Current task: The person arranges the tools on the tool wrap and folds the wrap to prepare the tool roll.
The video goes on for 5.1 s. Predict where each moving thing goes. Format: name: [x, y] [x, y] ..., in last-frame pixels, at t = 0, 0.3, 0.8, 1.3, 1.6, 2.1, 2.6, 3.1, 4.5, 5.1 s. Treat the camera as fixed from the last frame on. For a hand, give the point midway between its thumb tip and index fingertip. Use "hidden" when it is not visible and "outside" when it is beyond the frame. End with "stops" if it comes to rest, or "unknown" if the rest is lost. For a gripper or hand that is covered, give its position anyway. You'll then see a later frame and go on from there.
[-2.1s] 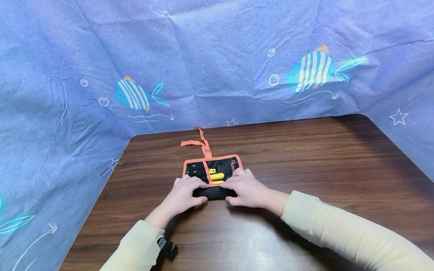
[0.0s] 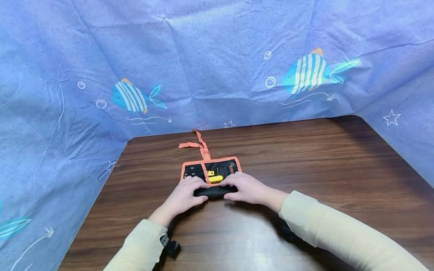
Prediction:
black tool wrap with orange trim: [212, 181] [212, 180] [212, 176] [212, 177] [212, 176] [211, 177] [211, 176] [211, 176] [211, 171] [211, 172]
left hand: [209, 194] [209, 193] [207, 185] [207, 182] [207, 180] [205, 179] [205, 180] [204, 179] [203, 173] [203, 172]
right hand: [221, 193] [221, 192] [218, 182] [218, 180] [218, 176] [218, 176] [218, 178] [219, 178] [220, 171] [221, 173]

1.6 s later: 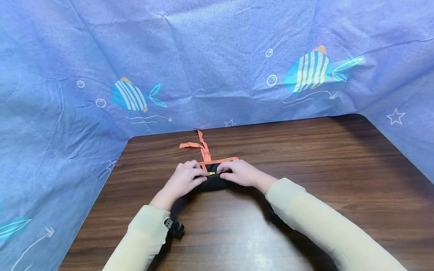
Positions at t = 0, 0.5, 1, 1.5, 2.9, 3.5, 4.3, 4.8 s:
left hand: [207, 179] [205, 179] [205, 180] [205, 179] [204, 172] [204, 172] [207, 172] [207, 169]

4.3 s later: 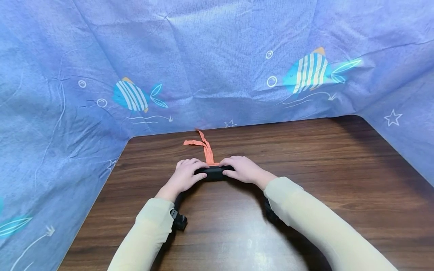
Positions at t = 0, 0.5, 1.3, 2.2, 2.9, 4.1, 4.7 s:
black tool wrap with orange trim: [214, 172] [213, 173] [214, 164] [216, 162] [215, 160] stops
left hand: [207, 172] [207, 169] [209, 165] [206, 161] [196, 159] [192, 162] [190, 161]
right hand: [221, 170] [220, 174] [220, 166] [227, 161] [233, 158] stops

